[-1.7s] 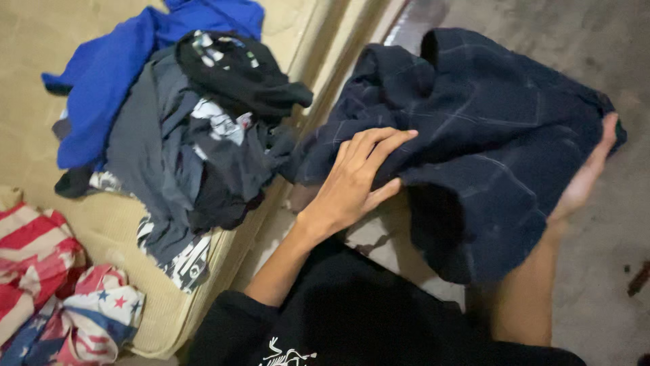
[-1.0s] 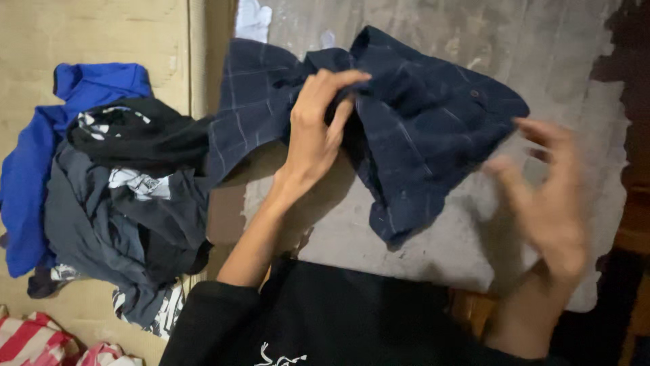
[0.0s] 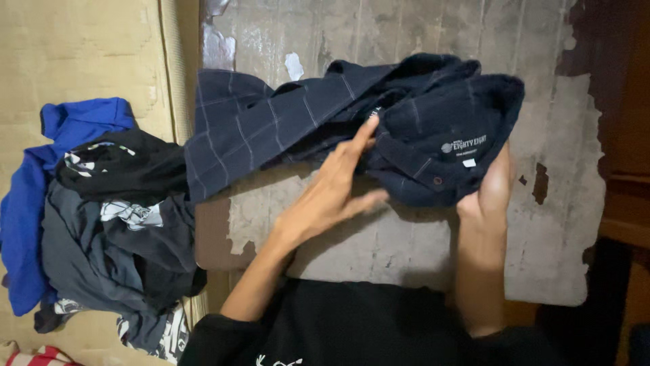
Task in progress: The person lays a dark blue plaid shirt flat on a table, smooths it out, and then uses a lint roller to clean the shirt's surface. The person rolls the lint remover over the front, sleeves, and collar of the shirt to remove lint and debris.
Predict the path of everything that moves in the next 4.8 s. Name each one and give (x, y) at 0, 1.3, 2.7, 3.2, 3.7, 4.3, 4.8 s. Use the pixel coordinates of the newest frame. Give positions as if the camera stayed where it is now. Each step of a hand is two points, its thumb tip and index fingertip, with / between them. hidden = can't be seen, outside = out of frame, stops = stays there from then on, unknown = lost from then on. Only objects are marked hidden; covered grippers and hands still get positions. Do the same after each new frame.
dark blue plaid shirt: (371, 122) (436, 162) (436, 109) (424, 103) (426, 107) (437, 98) (439, 85)
left hand: (379, 204)/(369, 124) (307, 149)/(309, 109) (260, 15)/outside outside (372, 65)/(371, 15) unknown
right hand: (506, 126)/(484, 108) (578, 159)/(591, 139) (576, 51)/(598, 33) (584, 41)/(598, 27) (563, 80)/(592, 61) (622, 58)/(619, 49) (626, 97)/(624, 81)

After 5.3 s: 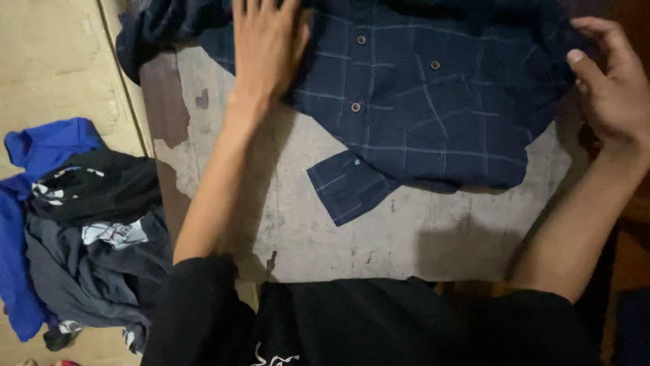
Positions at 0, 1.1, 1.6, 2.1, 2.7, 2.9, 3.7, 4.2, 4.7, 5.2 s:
dark blue plaid shirt: (401, 71) (419, 62) (415, 64) (419, 71) (393, 82) (394, 80) (391, 85) (386, 94) (376, 102) (363, 108)
right hand: (579, 61)/(587, 36) (497, 121)/(536, 100) (411, 166)/(429, 161) (415, 170)/(428, 171) (594, 188)/(616, 184) (522, 183)/(549, 168) (499, 175)/(489, 168) (485, 138)/(493, 139) (487, 125)/(515, 111) (579, 104)/(539, 85)

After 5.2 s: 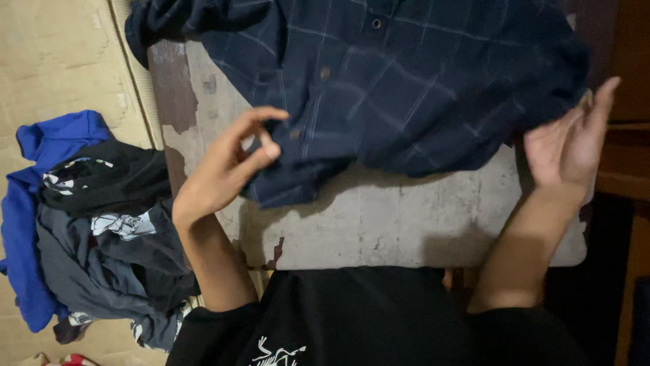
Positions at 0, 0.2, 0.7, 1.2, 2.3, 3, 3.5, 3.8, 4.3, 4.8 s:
dark blue plaid shirt: (381, 76) (382, 90) (377, 83) (345, 79) (364, 99) (362, 69) (365, 60) (368, 67) (355, 61) (364, 63)
left hand: (278, 150)/(280, 118) (272, 191)/(287, 168) (279, 155)/(291, 123) (434, 94)/(447, 53) (416, 22)/(408, 19) (483, 87)/(512, 33) (485, 66)/(509, 7) (479, 57)/(505, 4) (522, 80)/(550, 26) (519, 80)/(549, 28)
right hand: (610, 79)/(568, 58) (593, 81)/(556, 63) (559, 81)/(593, 57) (430, 132)/(468, 64) (523, 147)/(529, 148) (585, 166)/(636, 156) (600, 165)/(633, 148) (572, 169)/(619, 140) (577, 129)/(622, 105) (636, 136)/outside

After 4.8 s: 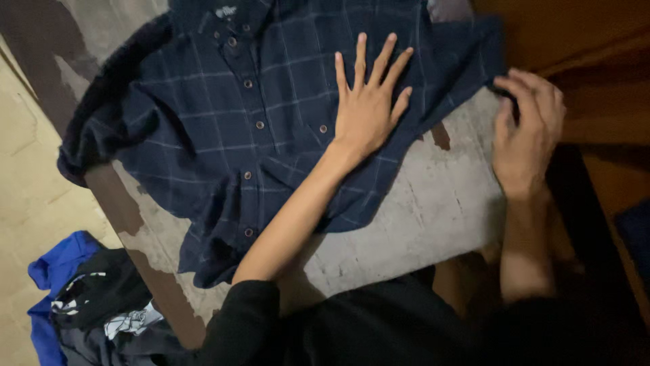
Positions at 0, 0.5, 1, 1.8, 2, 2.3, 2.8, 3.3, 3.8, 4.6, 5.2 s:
dark blue plaid shirt: (279, 122) (279, 123) (281, 121) (285, 126) (285, 133) (320, 152) (281, 176) (294, 187) (287, 188) (296, 181) (287, 193)
left hand: (408, 90)/(407, 47) (406, 91)/(405, 49) (405, 89)/(406, 47) (410, 59)/(396, 28) (406, 61)/(393, 33) (314, 129)/(303, 105) (217, 267)/(195, 272) (239, 270)/(209, 262) (185, 285)/(180, 267) (202, 291)/(197, 282) (211, 324)/(170, 283)
right hand: (510, 99)/(504, 77) (485, 23)/(499, 17) (545, 16)/(543, 23) (510, 101)/(522, 95) (490, 115)/(502, 108) (424, 182)/(442, 189) (382, 200)/(384, 192) (473, 172)/(454, 155) (424, 229)/(439, 222) (445, 274)/(460, 232) (446, 224)/(454, 198)

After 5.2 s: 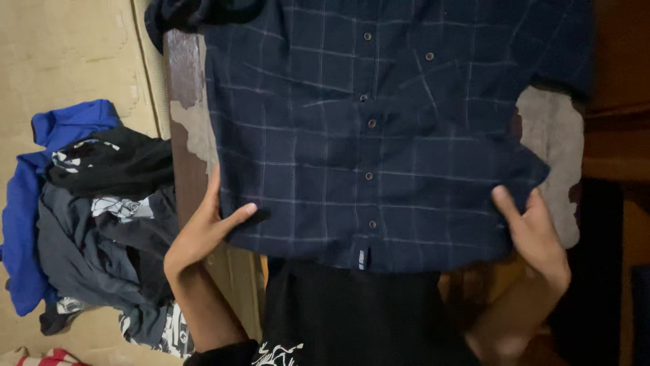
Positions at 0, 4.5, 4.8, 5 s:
dark blue plaid shirt: (371, 107) (375, 78) stops
left hand: (250, 203)/(221, 152) outside outside outside

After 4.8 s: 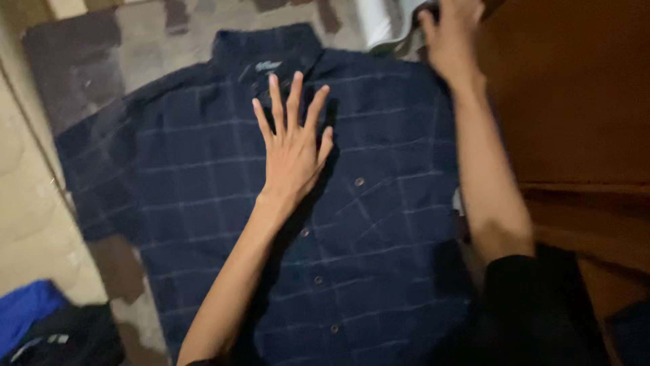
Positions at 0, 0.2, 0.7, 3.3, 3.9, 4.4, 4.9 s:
white lint roller: (388, 22) (387, 21) (384, 41) (347, 180) (347, 180) hidden hidden
left hand: (326, 132)/(319, 88) (339, 126)/(328, 85) (332, 116)/(319, 75) (249, 193)/(247, 170) outside/(272, 351) outside outside
right hand: (416, 20)/outside (409, 25)/outside (417, 36)/(413, 11) (453, 133)/(467, 109) outside/(395, 335) outside outside

